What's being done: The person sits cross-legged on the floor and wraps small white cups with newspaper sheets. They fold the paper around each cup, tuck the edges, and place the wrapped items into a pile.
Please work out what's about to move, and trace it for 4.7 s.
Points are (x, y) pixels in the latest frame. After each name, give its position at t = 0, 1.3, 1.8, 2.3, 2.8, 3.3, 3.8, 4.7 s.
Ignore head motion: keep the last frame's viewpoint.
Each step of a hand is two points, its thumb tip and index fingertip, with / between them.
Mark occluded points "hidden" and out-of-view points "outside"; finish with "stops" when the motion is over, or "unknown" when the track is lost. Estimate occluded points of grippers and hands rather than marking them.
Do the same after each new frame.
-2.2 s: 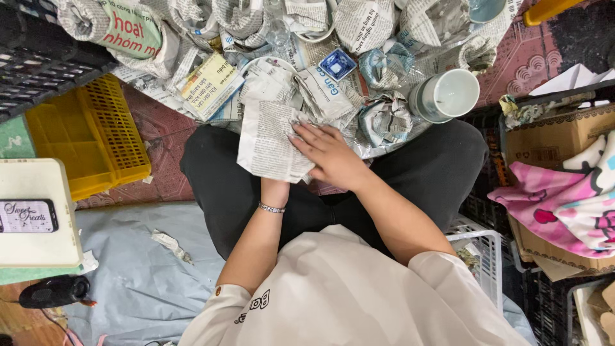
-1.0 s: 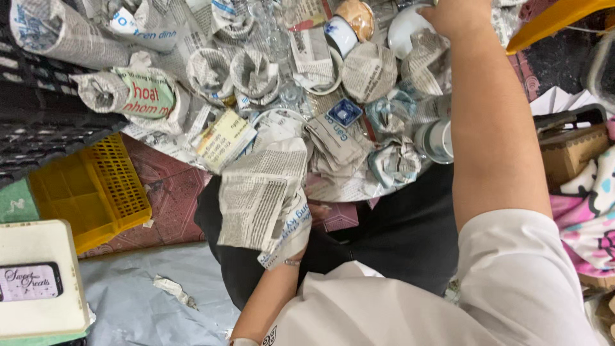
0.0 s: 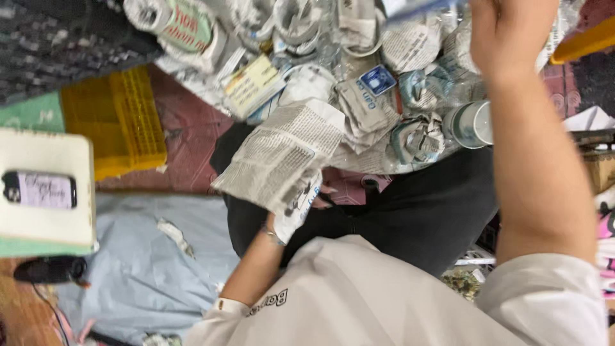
newspaper sheet with blue headline and photo: (282, 159) (249, 176) (229, 187) (237, 176) (249, 169) (238, 179) stops
small white saucer with blue rim: (423, 10) (267, 253) (270, 183) (264, 194) (260, 195) (253, 193) (255, 189) (250, 187)
left hand: (312, 175)/(312, 153) (286, 196)/(274, 174) (285, 210)/(246, 203) (282, 218)/(252, 182) (280, 213)/(233, 185) (272, 205)/(233, 181) (275, 227)/(237, 182) (278, 215)/(265, 198)
right hand: (477, 34)/(478, 27) (268, 226)/(271, 225) (289, 164)/(290, 168) (286, 187)/(286, 182) (325, 173)/(329, 167) (290, 198)/(294, 186) (270, 189)/(274, 189) (278, 178)/(274, 168)

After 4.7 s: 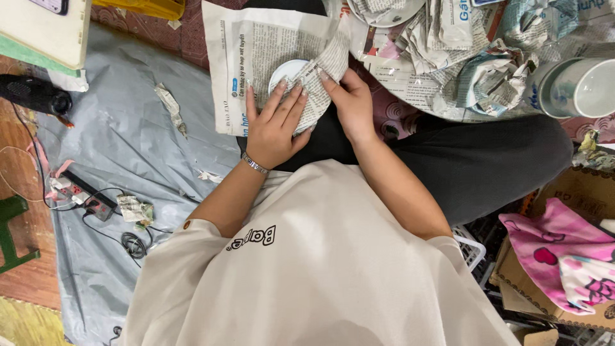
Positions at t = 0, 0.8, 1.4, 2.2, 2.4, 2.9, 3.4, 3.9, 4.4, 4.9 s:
newspaper sheet with blue headline and photo: (279, 58) (269, 64) (272, 63) (289, 60) (289, 64) (278, 60) (299, 64) (303, 57) (300, 66) (311, 80)
small white saucer with blue rim: (289, 79) (280, 86) (287, 81) (284, 80) (285, 78) (290, 66) hidden hidden hidden hidden
left hand: (310, 125)/(303, 97) (294, 141)/(297, 119) (299, 132)/(305, 117) (288, 84)/(278, 60) (272, 80)/(253, 54) (276, 119)/(249, 91) (301, 103)/(294, 73) (312, 111)/(308, 77) (291, 77)/(261, 33) (302, 107)/(304, 85)
right hand: (325, 80)/(323, 67) (312, 129)/(299, 96) (313, 132)/(309, 105) (303, 120)/(299, 110) (306, 116)/(296, 110) (314, 110)/(302, 96) (313, 115)/(306, 103) (312, 116)/(321, 91) (316, 110)/(303, 103) (318, 113)/(307, 106)

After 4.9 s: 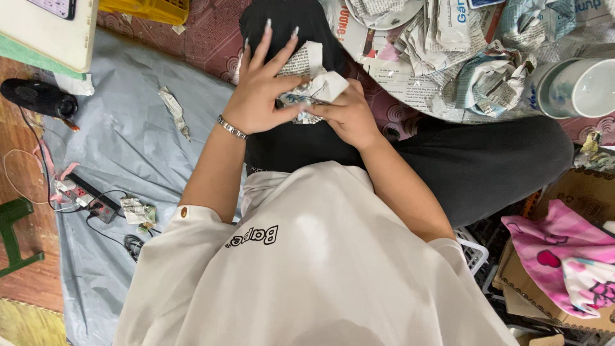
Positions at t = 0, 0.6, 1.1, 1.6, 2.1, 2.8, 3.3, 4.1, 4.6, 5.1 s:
newspaper sheet with blue headline and photo: (309, 83) (312, 87) (314, 100) (312, 101) (311, 99) (320, 96) (319, 91) (339, 80) (340, 87) (347, 92)
left hand: (301, 109)/(303, 87) (294, 109)/(297, 98) (301, 112)/(302, 107) (299, 118)/(298, 106) (304, 112)/(297, 95) (322, 128)/(321, 105) (326, 103)/(300, 53) (309, 50)/(331, 29) (336, 67)/(339, 53) (348, 86)/(351, 70)
right hand: (317, 114)/(306, 108) (328, 114)/(335, 56) (315, 78)/(302, 63) (317, 131)/(312, 73) (320, 111)/(311, 91) (315, 114)/(313, 69) (324, 109)/(320, 84) (362, 82)/(348, 68) (354, 88)/(346, 75) (382, 79)/(361, 69)

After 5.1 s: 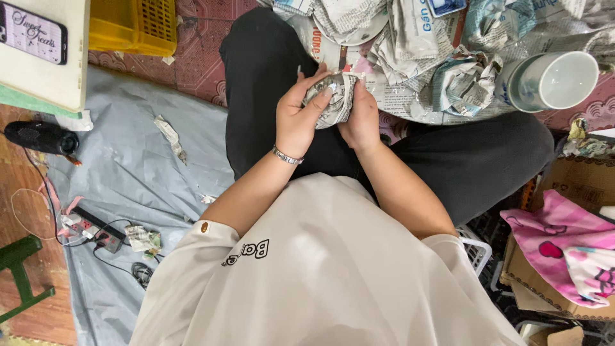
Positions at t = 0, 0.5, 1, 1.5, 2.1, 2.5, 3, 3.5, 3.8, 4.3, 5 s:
newspaper sheet with blue headline and photo: (330, 99) (332, 101) (389, 97) (504, 88) (506, 87) (501, 89) (490, 84) (497, 73) stops
left hand: (329, 94)/(330, 78) (326, 91)/(326, 72) (386, 80)/(395, 66) (465, 111)/(476, 43) (465, 123)/(487, 52) (458, 123)/(481, 60) (454, 120)/(474, 63) (417, 124)/(441, 67) (387, 61)/(396, 25) (377, 24)/(386, 10) (396, 45)/(399, 1)
right hand: (362, 83)/(341, 76) (354, 84)/(338, 81) (413, 88)/(396, 80) (538, 103)/(528, 82) (525, 106)/(519, 86) (510, 99)/(515, 94) (506, 95)/(511, 97) (506, 105)/(515, 106) (493, 108)/(514, 103) (427, 52)/(454, 15) (436, 45)/(433, 43)

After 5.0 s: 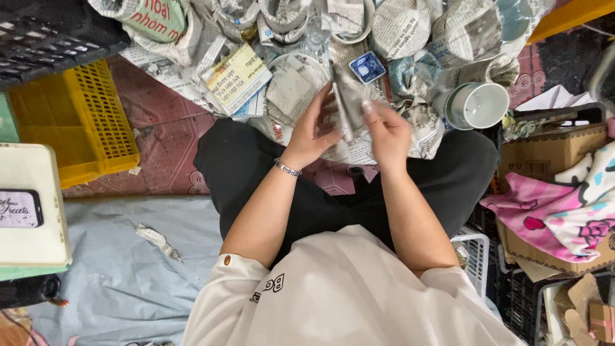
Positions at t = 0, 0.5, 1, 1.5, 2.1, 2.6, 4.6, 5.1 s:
crumpled newspaper sheet with blue 'Gần' lettering: (350, 104) (355, 96) (347, 118) (365, 141) (372, 153) (383, 168) (283, 188) (265, 187)
left hand: (339, 127)/(328, 93) (330, 119)/(318, 89) (348, 143)/(328, 90) (321, 119)/(318, 118) (349, 181)/(345, 128) (356, 156)/(373, 148) (301, 209)/(279, 177) (296, 205)/(278, 176)
right hand: (370, 110)/(367, 106) (396, 101)/(388, 108) (380, 124)/(381, 127) (424, 130)/(416, 138) (432, 127)/(420, 139) (441, 136)/(416, 159) (350, 111)/(357, 95) (345, 22)/(347, 0)

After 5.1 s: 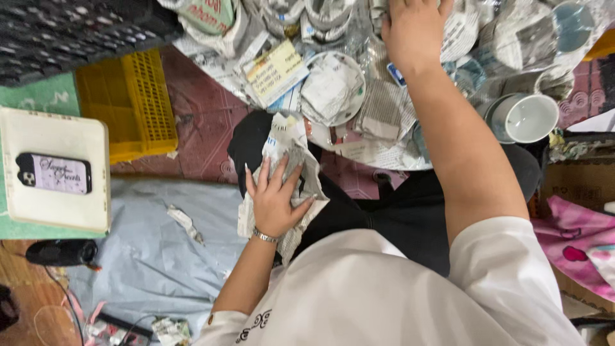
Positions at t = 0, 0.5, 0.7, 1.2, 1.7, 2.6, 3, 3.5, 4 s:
crumpled newspaper sheet with blue 'Gần' lettering: (284, 178) (283, 179) (283, 179) (280, 181) (273, 166) (283, 189) (293, 185) (294, 179) (277, 204)
white cup with teal interior: (395, 29) (395, 29) (392, 20) (391, 44) (234, 210) (291, 219) (292, 218) (292, 213) hidden
small folded newspaper piece: (379, 15) (434, 0) hidden hidden hidden hidden hidden hidden hidden
left hand: (313, 200)/(300, 169) (312, 199)/(300, 168) (311, 199)/(301, 169) (313, 199)/(301, 166) (310, 203)/(301, 177) (302, 244)/(295, 242) (293, 216)/(289, 210) (275, 211)/(288, 197) (287, 205)/(284, 191)
right hand: (389, 24)/(394, 2) outside (386, 62)/(390, 43) (401, 38)/(409, 32) (274, 213)/(270, 205) (317, 229)/(311, 225) (360, 179)/(361, 155) (341, 175)/(338, 165) (334, 262)/(306, 217)

